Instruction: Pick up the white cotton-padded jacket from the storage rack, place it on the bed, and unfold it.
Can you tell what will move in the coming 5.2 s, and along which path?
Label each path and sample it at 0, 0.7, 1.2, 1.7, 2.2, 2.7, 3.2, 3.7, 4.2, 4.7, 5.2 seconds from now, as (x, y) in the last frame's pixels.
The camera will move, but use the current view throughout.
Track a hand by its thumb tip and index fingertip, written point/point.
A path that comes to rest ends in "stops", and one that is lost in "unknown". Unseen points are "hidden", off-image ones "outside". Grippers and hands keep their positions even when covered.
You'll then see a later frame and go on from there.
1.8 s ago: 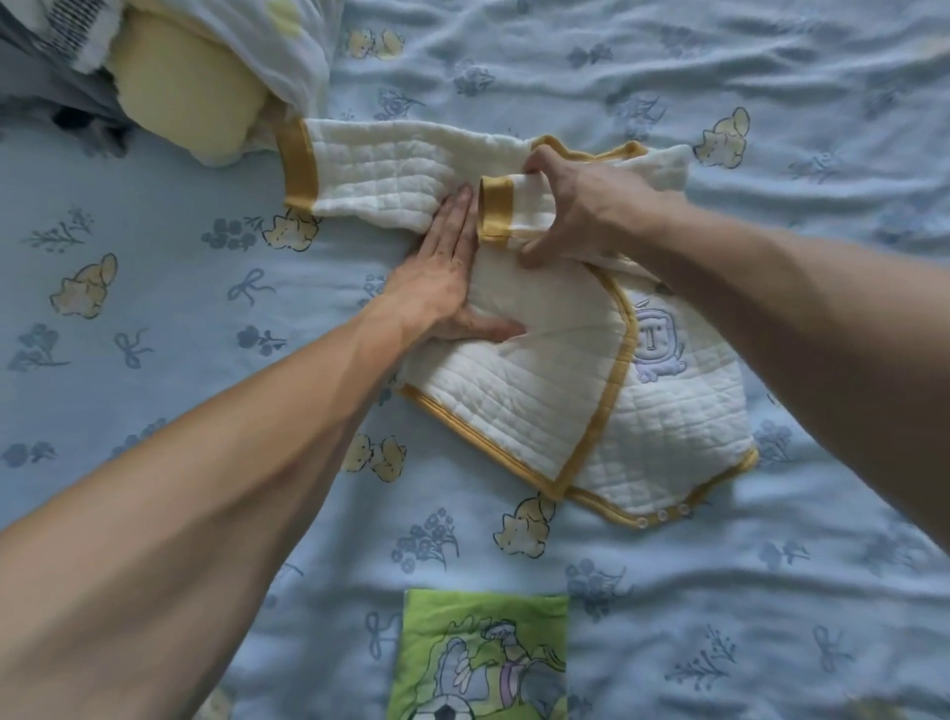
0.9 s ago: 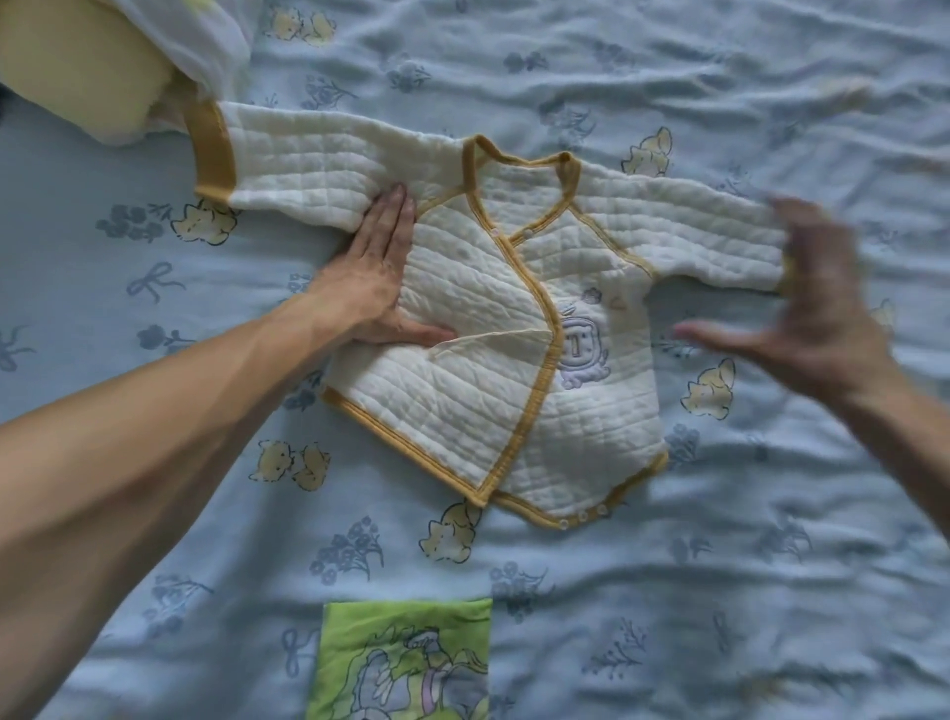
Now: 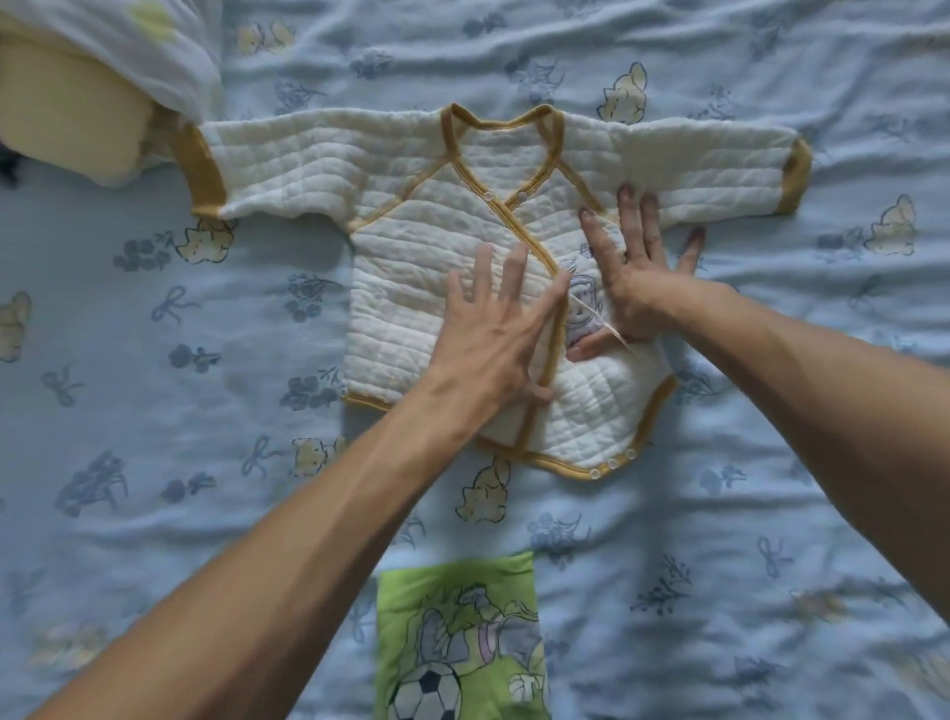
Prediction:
white quilted baby jacket with yellow trim: (505, 267) (480, 269) (483, 266) (481, 262) (469, 256) (493, 254) (491, 251) (512, 243) (522, 248) (503, 277) (499, 282)
left hand: (553, 389)/(566, 256) (284, 273)/(277, 219) (385, 371)/(366, 215) (393, 361)/(365, 214) (390, 364)/(366, 214) (389, 368)/(371, 212) (391, 372)/(373, 219) (502, 323)/(486, 223) (514, 305)/(508, 291) (497, 537)/(497, 521) (465, 567)/(450, 425)
right hand: (558, 363)/(583, 209) (561, 367)/(581, 211) (560, 366)/(577, 212) (486, 407)/(453, 239) (490, 380)/(482, 285) (796, 351)/(835, 273) (659, 382)/(656, 234) (648, 377)/(643, 229) (640, 387)/(641, 235) (647, 385)/(646, 239) (495, 545)/(500, 397)

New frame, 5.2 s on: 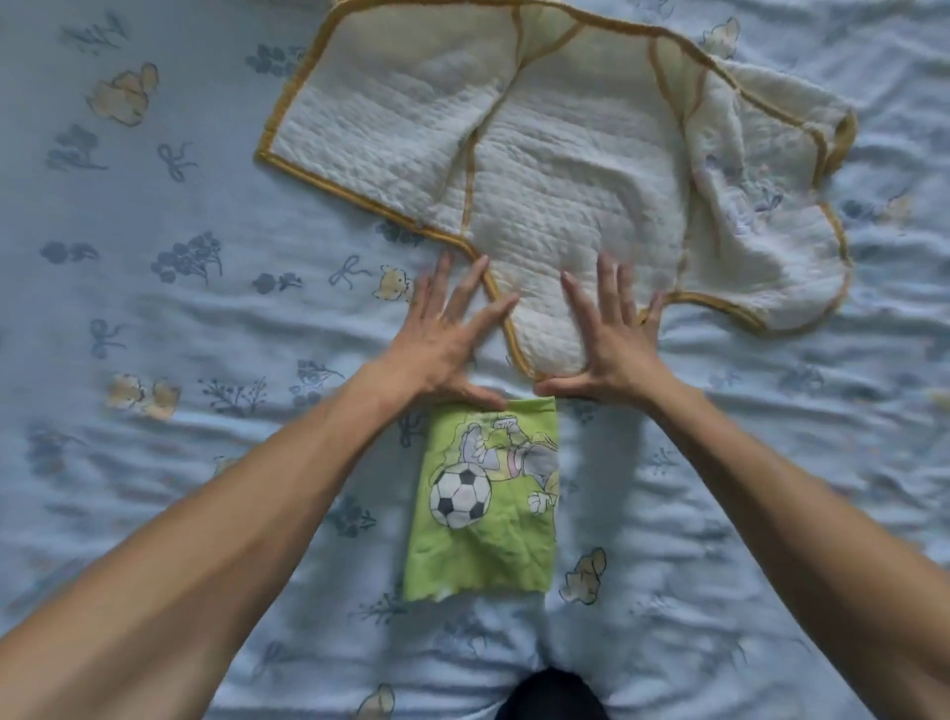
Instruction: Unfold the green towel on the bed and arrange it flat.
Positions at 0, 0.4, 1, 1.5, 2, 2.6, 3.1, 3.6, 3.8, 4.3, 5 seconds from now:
white quilted baby jacket with yellow trim: (579, 178) (583, 223) stops
green and yellow cartoon towel: (485, 497) (485, 497) (506, 506) (476, 553) (467, 539) (455, 528) (460, 532) (470, 556) (471, 558) (464, 519) (467, 530)
left hand: (507, 404)/(516, 286) (454, 482)/(436, 376) (474, 572)/(471, 547) (345, 591)/(361, 564) (368, 610)/(413, 535) (514, 652)/(571, 559) (560, 636)/(573, 565) (496, 558)/(506, 490) (502, 667)/(507, 553) (522, 635)/(546, 551) (480, 602)/(504, 490)
right hand: (535, 392)/(563, 272) (513, 446)/(570, 347) (556, 554)/(570, 552) (337, 622)/(360, 580) (535, 650)/(586, 578) (557, 593)/(561, 561) (616, 588)/(600, 552) (591, 636)/(611, 570) (604, 601)/(615, 555) (565, 536)/(593, 491) (565, 560)/(574, 543)

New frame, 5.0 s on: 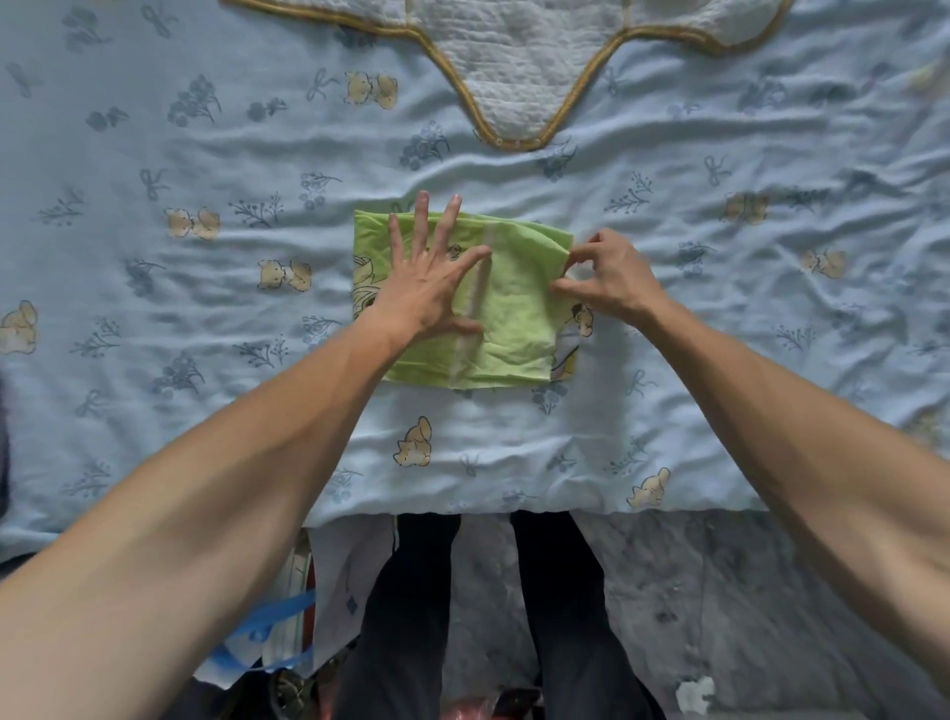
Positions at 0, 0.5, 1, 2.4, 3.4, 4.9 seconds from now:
green and yellow cartoon towel: (472, 300) (454, 294) (323, 302) (369, 292) (431, 277) (524, 162)
left hand: (485, 331)/(488, 243) (453, 337)/(442, 230) (270, 302)/(261, 197) (180, 327)/(214, 262) (278, 318)/(284, 245) (349, 144)/(331, 78)
right hand: (549, 285)/(557, 277) (412, 286)/(418, 285) (287, 308)/(278, 262) (551, 316)/(533, 254) (594, 304)/(584, 237) (687, 182)/(700, 120)

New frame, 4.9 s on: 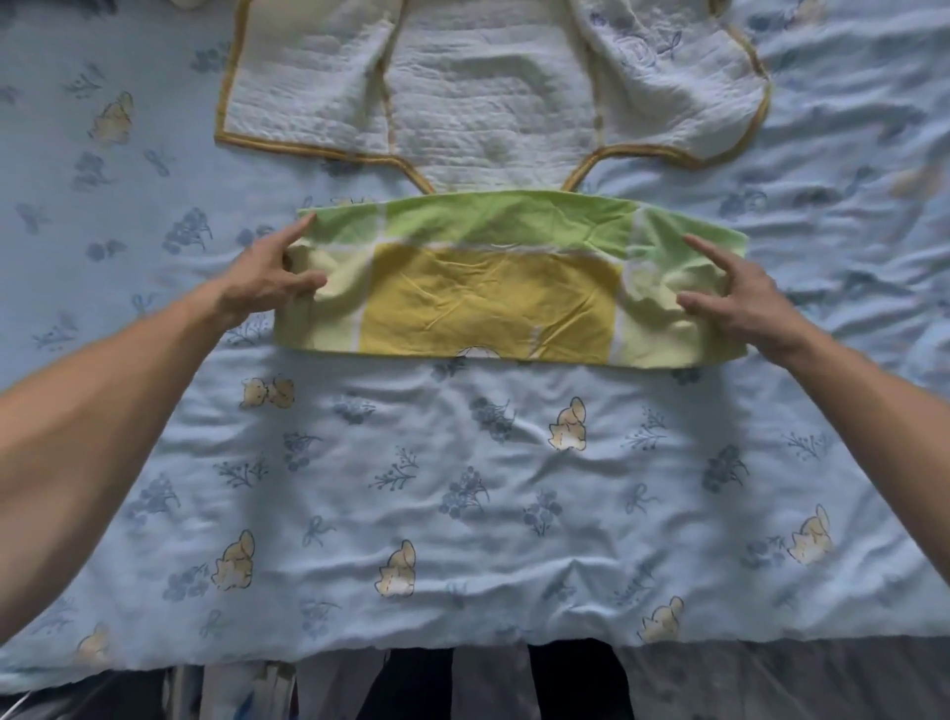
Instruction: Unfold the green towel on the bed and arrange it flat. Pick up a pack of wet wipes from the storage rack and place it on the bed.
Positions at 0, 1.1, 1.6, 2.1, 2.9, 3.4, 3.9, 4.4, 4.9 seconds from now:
green and yellow cartoon towel: (505, 279) (522, 294) (518, 298) (531, 310) hidden hidden hidden hidden hidden
left hand: (330, 269)/(315, 207) (369, 344)/(322, 325) (312, 328)/(289, 300) (403, 301)/(342, 209) unknown
right hand: (673, 291)/(681, 232) (632, 387)/(643, 317) (643, 386)/(644, 318) (578, 357)/(607, 245) unknown

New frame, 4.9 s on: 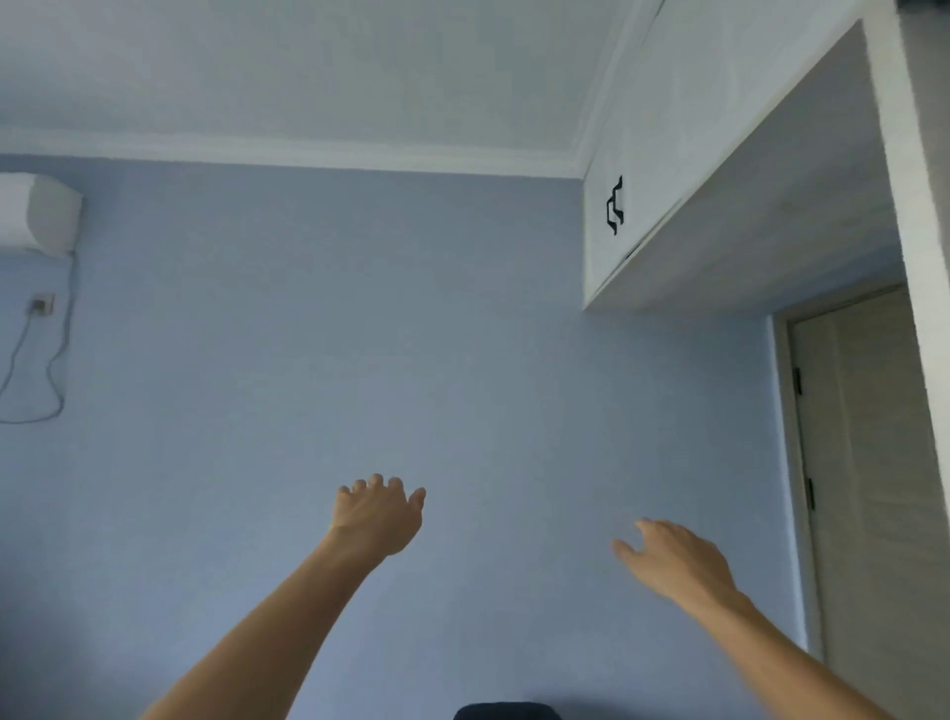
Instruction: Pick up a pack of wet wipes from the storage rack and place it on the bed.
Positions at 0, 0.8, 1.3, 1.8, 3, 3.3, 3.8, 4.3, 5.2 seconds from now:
small pack of wet wipes: hidden hidden outside outside outside outside outside (38, 644) (61, 530)
left hand: (416, 488)/(390, 486) (399, 469)/(366, 465) (269, 462)/(230, 466) (150, 529)/(125, 533) outside outside outside (33, 663)/(15, 657) (24, 540)/(19, 542)
right hand: (612, 537)/(632, 529) (477, 478)/(484, 473) (343, 474)/(348, 471) (225, 524)/(225, 519) outside outside outside (55, 663)/(27, 659) (64, 543)/(27, 539)

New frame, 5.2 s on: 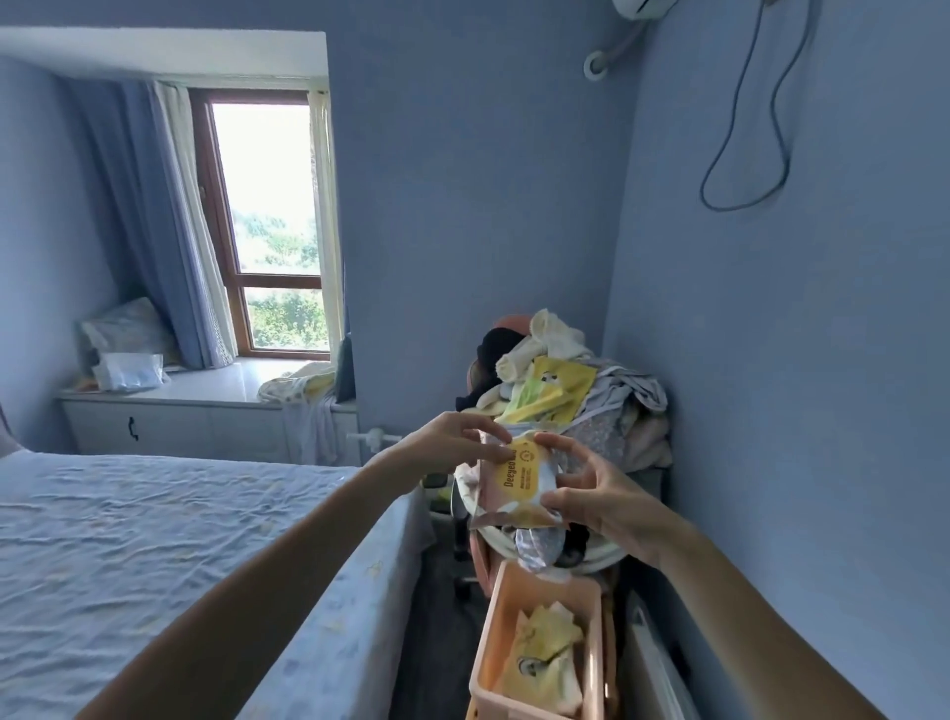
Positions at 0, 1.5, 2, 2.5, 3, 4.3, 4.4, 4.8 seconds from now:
small pack of wet wipes: (515, 480) (532, 506) (435, 579) outside hidden hidden hidden hidden
left hand: (514, 447)/(512, 446) (520, 483)/(529, 499) (424, 543)/(419, 522) outside unknown
right hand: (538, 509)/(530, 445) (541, 529)/(534, 478) (461, 595)/(446, 530) outside/(124, 719) unknown

